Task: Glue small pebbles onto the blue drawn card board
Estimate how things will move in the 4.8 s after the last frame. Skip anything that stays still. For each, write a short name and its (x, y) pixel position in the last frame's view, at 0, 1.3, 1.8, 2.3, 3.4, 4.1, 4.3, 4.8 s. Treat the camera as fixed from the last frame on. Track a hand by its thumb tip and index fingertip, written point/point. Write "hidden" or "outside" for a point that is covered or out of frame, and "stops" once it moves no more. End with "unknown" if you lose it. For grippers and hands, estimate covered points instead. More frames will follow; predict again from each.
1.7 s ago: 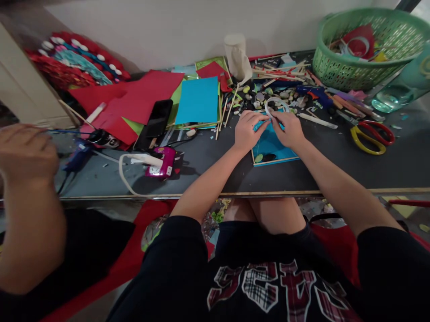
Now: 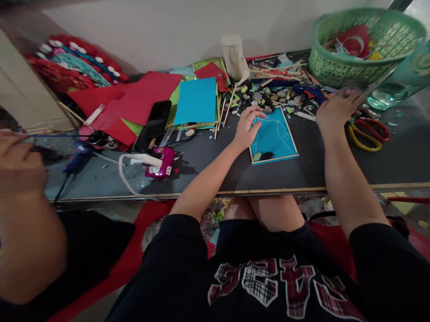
white tape roll: (349, 95) (347, 105) stops
left hand: (261, 118)/(265, 118) (255, 113)/(249, 94) (246, 109)/(247, 103) (250, 110)/(251, 105) (259, 113)/(261, 113) (260, 116)/(262, 121) (264, 119)/(265, 118) (262, 115)/(264, 114)
right hand: (292, 99)/(290, 99) (287, 106)/(284, 100) (264, 105)/(266, 96) (264, 110)/(259, 101) (262, 119)/(265, 101) (263, 122)/(265, 106) (267, 116)/(266, 107) (266, 115)/(266, 118)

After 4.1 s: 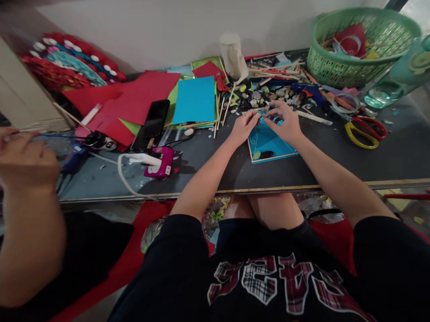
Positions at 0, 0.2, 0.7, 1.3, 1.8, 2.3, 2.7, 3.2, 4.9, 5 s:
left hand: (259, 115)/(261, 120) (263, 117)/(264, 117) (261, 114)/(263, 113) (264, 119)/(263, 121) (267, 123)/(262, 122) (266, 123)/(262, 121) (266, 122)/(264, 125) (265, 121)/(263, 127) (262, 119)/(259, 127) unknown
right hand: (262, 120)/(264, 105) (266, 115)/(265, 106) (266, 114)/(266, 117) (264, 119)/(263, 118) (261, 122)/(264, 121) (261, 120)/(264, 122) (264, 119)/(271, 118) (260, 124)/(257, 120) (259, 127)/(253, 118) (259, 126)/(253, 115)

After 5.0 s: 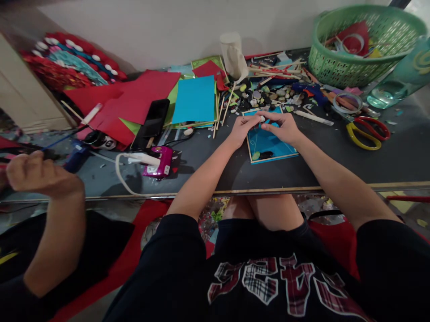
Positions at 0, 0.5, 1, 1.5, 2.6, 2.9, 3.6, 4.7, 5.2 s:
right hand: (259, 126)/(253, 115) (260, 124)/(254, 115) (262, 117)/(258, 111) (262, 121)/(258, 112) (261, 124)/(257, 116) (261, 123)/(257, 115) (261, 123)/(257, 115) (259, 122)/(256, 114) (267, 116)/(259, 109)

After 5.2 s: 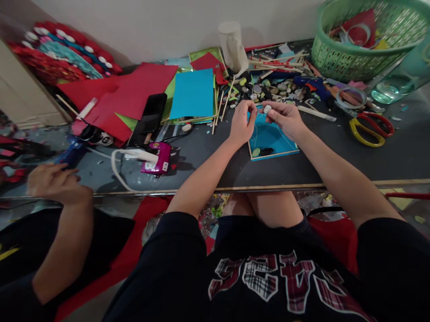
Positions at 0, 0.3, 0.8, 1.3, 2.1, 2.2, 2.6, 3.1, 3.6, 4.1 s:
small dark pebble: (267, 109) (266, 112) (273, 148) (275, 150) (277, 149) (276, 148) hidden hidden hidden (274, 151)
left hand: (256, 110)/(254, 114) (241, 103)/(241, 105) (255, 111)/(256, 113) (254, 117)/(258, 118) (255, 118)/(258, 119) (254, 118)/(258, 119) (253, 117)/(257, 118) (253, 116)/(257, 117) (253, 114)/(254, 112) (243, 115)/(252, 112)
right hand: (268, 111)/(259, 104) (265, 115)/(260, 110) (273, 149)/(271, 147) (277, 150)/(276, 151) (274, 156)/(276, 146) (274, 154)/(278, 145) (247, 149)/(242, 127) (244, 156)/(236, 126) (245, 155)/(243, 119) (298, 108)/(304, 90)

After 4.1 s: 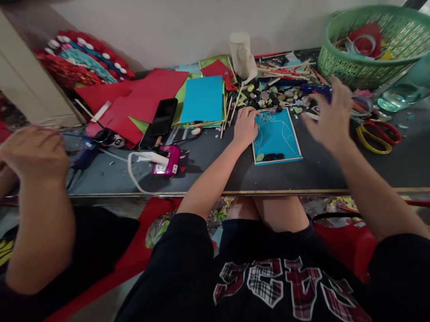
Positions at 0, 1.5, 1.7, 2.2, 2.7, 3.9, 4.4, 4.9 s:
white tape roll: (359, 106) (277, 109) (278, 110) (287, 107) (286, 107) (286, 110) (280, 111) (276, 108)
left hand: (250, 121)/(258, 117) (268, 117)/(272, 110) (266, 116)/(268, 112) (250, 133)/(246, 129) (247, 124)/(246, 125) (248, 122)/(246, 124) (259, 114)/(261, 100) (275, 124)/(274, 105)
right hand: (304, 115)/(310, 97) (272, 118)/(266, 122) (273, 118)/(266, 119) (279, 118)/(273, 115) (279, 119)/(275, 117) (278, 120)/(274, 119) (276, 120)/(268, 120) (275, 125)/(266, 119)

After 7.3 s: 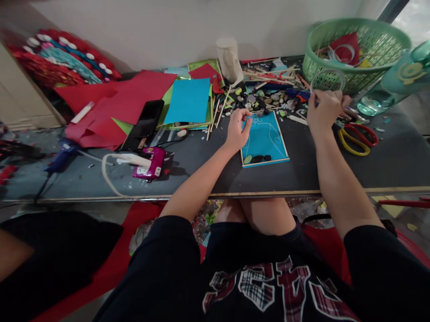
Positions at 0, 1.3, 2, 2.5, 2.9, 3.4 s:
small gray pebble: hidden hidden hidden hidden (267, 108) (263, 120)
left hand: (251, 119)/(251, 119) (253, 135)/(258, 122) (248, 123)/(247, 116) (243, 119)/(242, 112) (242, 114)/(243, 113) (261, 124)/(261, 114)

